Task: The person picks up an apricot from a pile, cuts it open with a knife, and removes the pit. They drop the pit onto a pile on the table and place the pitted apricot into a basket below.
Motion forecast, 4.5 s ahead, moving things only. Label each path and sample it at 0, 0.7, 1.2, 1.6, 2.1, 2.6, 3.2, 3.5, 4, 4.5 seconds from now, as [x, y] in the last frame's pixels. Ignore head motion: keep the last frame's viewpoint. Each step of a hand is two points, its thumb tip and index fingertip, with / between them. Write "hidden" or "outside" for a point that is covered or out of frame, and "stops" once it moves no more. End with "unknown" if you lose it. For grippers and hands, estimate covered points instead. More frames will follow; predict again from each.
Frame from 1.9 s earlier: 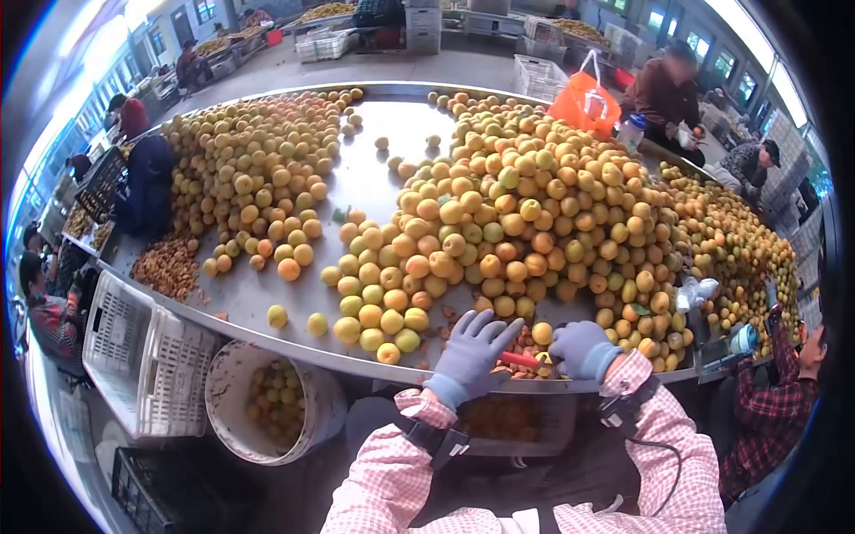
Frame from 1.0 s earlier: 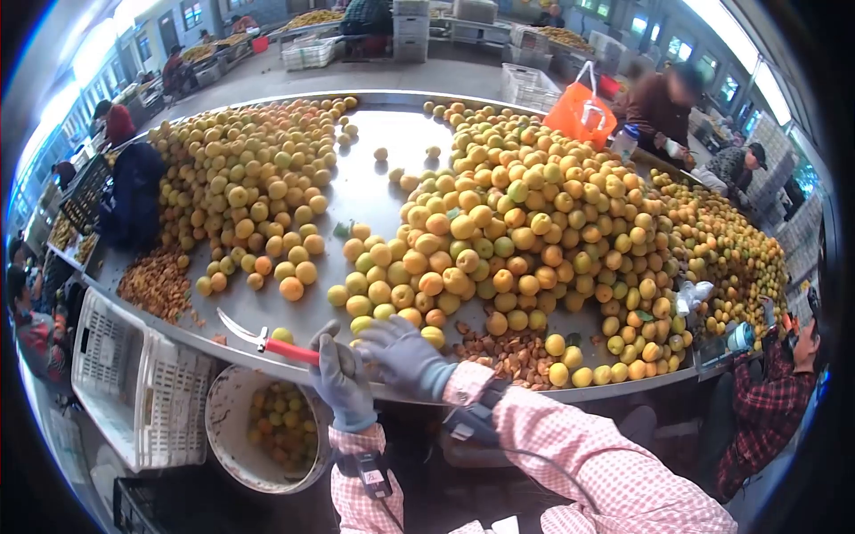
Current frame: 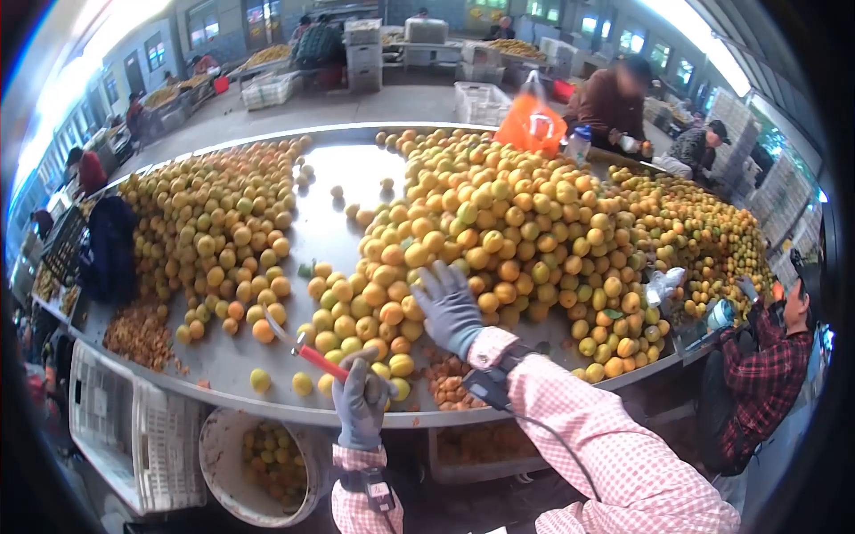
red-handled curved knife: [306, 352] [476, 388] [569, 484] [567, 482] [579, 495] [567, 474] [556, 514] [559, 522] outside [539, 528]
yellow apricot: hidden [534, 425] [542, 469] [546, 495] [574, 510] [584, 506] [580, 513] [595, 512] [581, 525] [577, 524]
left hand: [356, 361]/[372, 352] [498, 424]/[501, 422] [568, 511]/[568, 503] [561, 508]/[555, 486] [577, 514]/[574, 505] [567, 501]/[566, 494] [561, 532]/[549, 516] [562, 533]/[559, 518] outside outside/[546, 526]
right hand: [426, 310]/[416, 284] [531, 444]/[515, 412] [550, 495]/[534, 492] [538, 499]/[532, 484] [564, 510]/[558, 502] [587, 516]/[570, 490] [570, 528]/[566, 498] [591, 532]/[583, 501] outside/[569, 520] outside/[571, 517]

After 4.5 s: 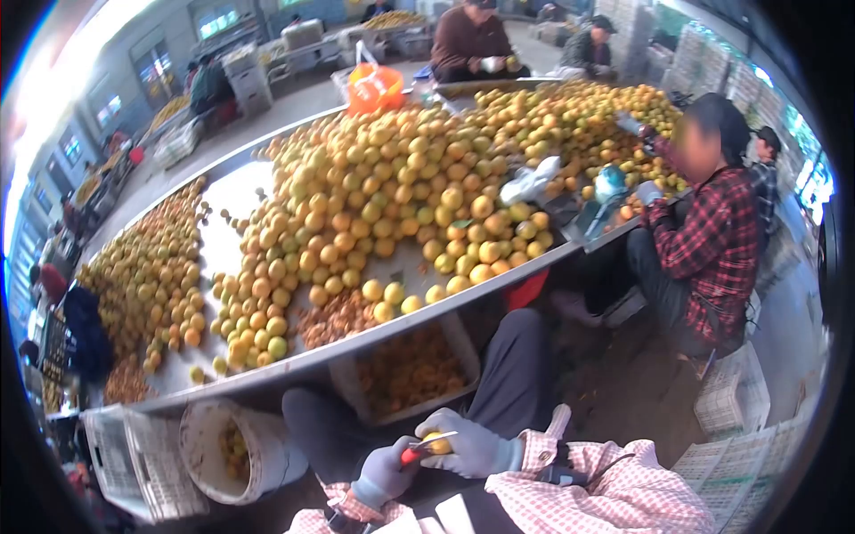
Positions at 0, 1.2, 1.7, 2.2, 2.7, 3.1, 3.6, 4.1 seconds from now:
red-handled curved knife: [415, 451] [420, 419] [349, 391] [407, 421] [419, 422] [422, 412] [408, 403] [406, 399]
yellow apricot: [437, 442] [435, 413] [454, 374] [453, 389] [448, 392] [446, 389] [429, 377] [422, 372]
left hand: [426, 462]/[423, 449] [432, 428]/[420, 414] [379, 398]/[374, 385] [424, 422]/[414, 399] [424, 425]/[416, 403] [425, 417]/[417, 398] [426, 413]/[412, 403] [414, 410]/[402, 401]
right hand: [425, 462]/[422, 432] [414, 426]/[427, 400] [452, 377]/[443, 356] [449, 415]/[440, 376] [442, 413]/[435, 378] [438, 409]/[436, 374] [424, 396]/[413, 361] [425, 378]/[416, 350]

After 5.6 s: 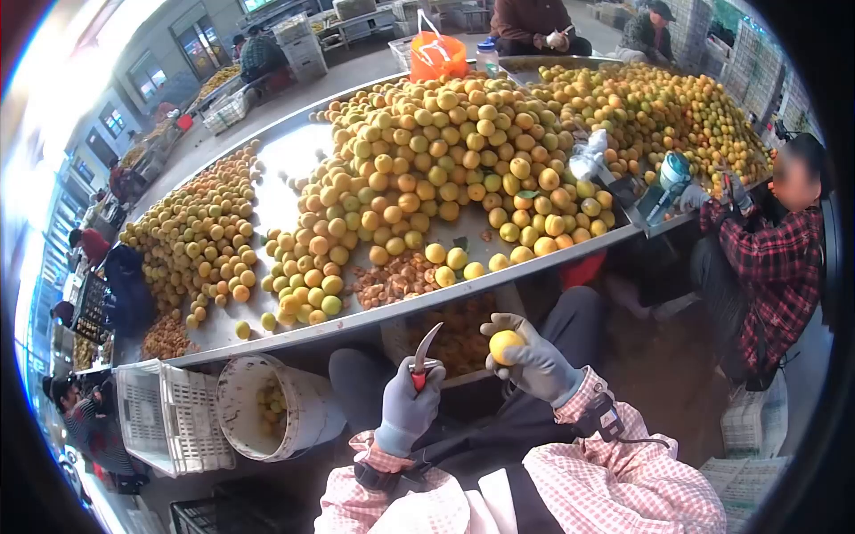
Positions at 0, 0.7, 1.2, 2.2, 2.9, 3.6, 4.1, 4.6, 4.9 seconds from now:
red-handled curved knife: [418, 372] [473, 386] [472, 391] [478, 378] [450, 371] [485, 370] [506, 386] [493, 362] [497, 370]
yellow apricot: [506, 347] [520, 368] [512, 367] [508, 359] [517, 314] [508, 366] [513, 382] [516, 361] [515, 362]
left hand: [438, 373]/[434, 366] [481, 391]/[479, 374] [481, 396]/[476, 375] [484, 388]/[479, 370] [469, 375]/[462, 368] [516, 388]/[495, 338] [522, 399]/[522, 347] [523, 380]/[514, 326] [519, 390]/[518, 329]
right hand: [509, 347]/[497, 321] [504, 399]/[504, 351] [498, 396]/[501, 351] [488, 377]/[496, 341] [523, 316]/[510, 300] [513, 333]/[496, 345] [502, 365]/[500, 356] [517, 345]/[509, 332] [515, 331]/[496, 340]

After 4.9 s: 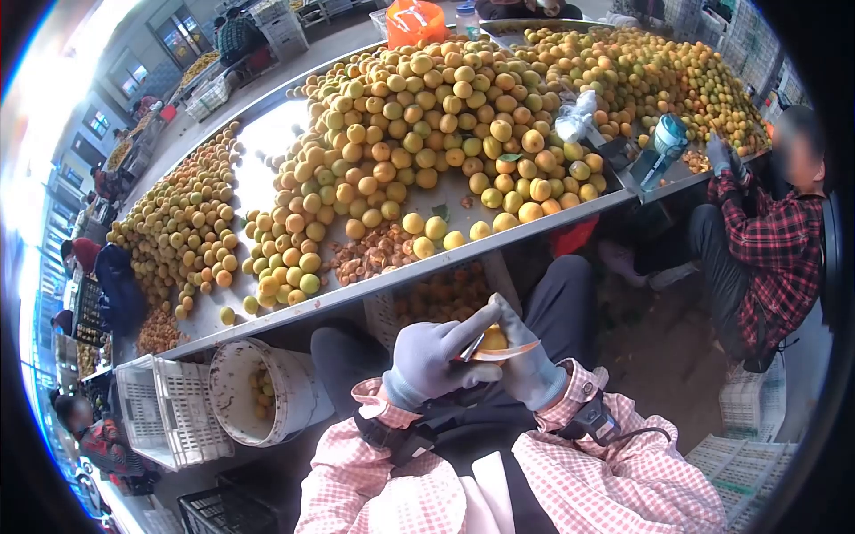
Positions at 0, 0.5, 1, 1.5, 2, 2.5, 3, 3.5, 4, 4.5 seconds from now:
red-handled curved knife: [470, 352] [445, 331] [429, 312] [416, 301] [395, 313] [376, 318] [389, 321] [380, 340] [376, 344] [371, 363]
yellow apricot: [490, 343] [476, 322] [476, 320] [470, 334] [467, 374] [459, 378] [469, 381] [459, 383] [460, 385] [459, 395]
apricot half: hidden hidden [459, 308] [436, 296] hidden hidden hidden hidden hidden hidden
left hand: [496, 374]/[493, 307] [483, 331]/[479, 296] [454, 305]/[471, 293] [439, 298]/[428, 280] [420, 311]/[435, 285] [394, 308]/[407, 285] [399, 320]/[418, 286] [374, 322]/[412, 319] [374, 328]/[406, 342] [384, 361]/[418, 359]
right hand: [491, 309]/[470, 319] [474, 316]/[476, 300] [490, 292]/[464, 302] [480, 324]/[460, 307] [467, 350]/[446, 361] [446, 383]/[437, 365] [452, 380]/[450, 368] [448, 394]/[443, 370] [448, 403]/[447, 373] [447, 416]/[442, 378]

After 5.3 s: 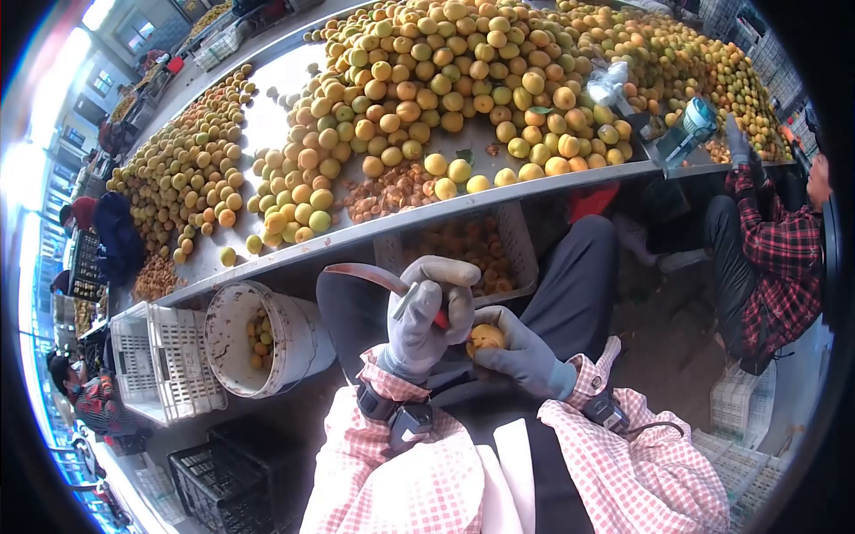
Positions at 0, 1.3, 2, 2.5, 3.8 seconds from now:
red-handled curved knife: [414, 299] [382, 279] [351, 307] [372, 301] [372, 277]
yellow apricot: [485, 342] [497, 315] [426, 187] [442, 186] hidden
left hand: [423, 289]/[466, 276] [370, 249]/[407, 249] [341, 287]/[360, 287] [369, 282]/[389, 285] [376, 260]/[394, 264]
right hand: [475, 353]/[468, 319] [511, 275]/[485, 299] [411, 170]/[418, 160] [428, 164]/[427, 160] [448, 157]/[453, 150]

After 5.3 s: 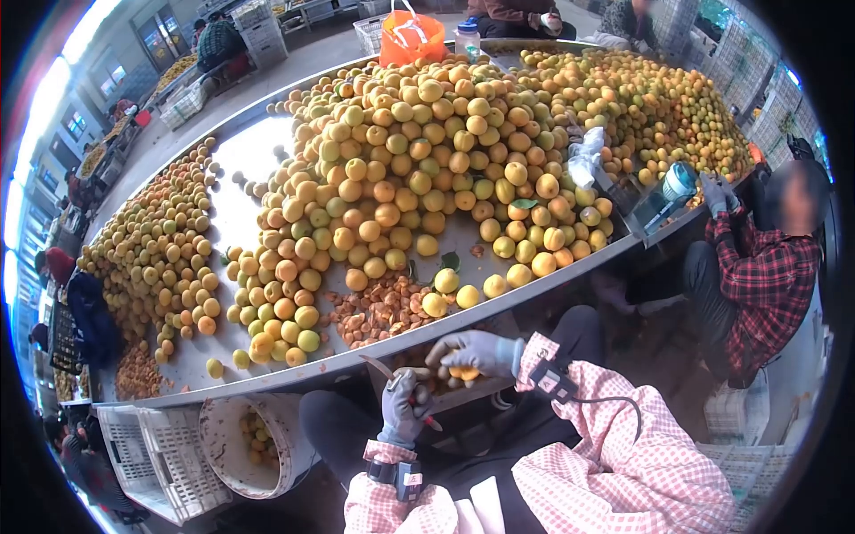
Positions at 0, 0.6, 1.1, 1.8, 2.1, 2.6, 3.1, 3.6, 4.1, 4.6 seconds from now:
red-handled curved knife: [401, 386] [407, 383] [411, 375] [415, 372] [412, 370] [411, 372] [400, 399] [412, 396] [412, 387] [400, 389]
orange-yellow apricot: hidden hidden hidden hidden hidden [421, 231] [512, 375] [515, 293] [439, 278] [398, 290]
left hand: [408, 372]/[422, 374] [416, 370]/[431, 375] [425, 367]/[440, 370] [433, 369]/[445, 371] [430, 367]/[443, 369] [431, 368]/[439, 370] [420, 384]/[425, 385] [429, 387]/[437, 392] [430, 382]/[437, 385] [418, 384]/[427, 387]
right hand: [444, 364]/[433, 364] [458, 298]/[453, 285] [437, 300]/[427, 283] [443, 243]/[435, 229] [387, 220]/[372, 203] [438, 227]/[423, 213] [517, 357]/[495, 355] [515, 315]/[505, 267] [431, 293]/[424, 268] [405, 252]/[389, 280]

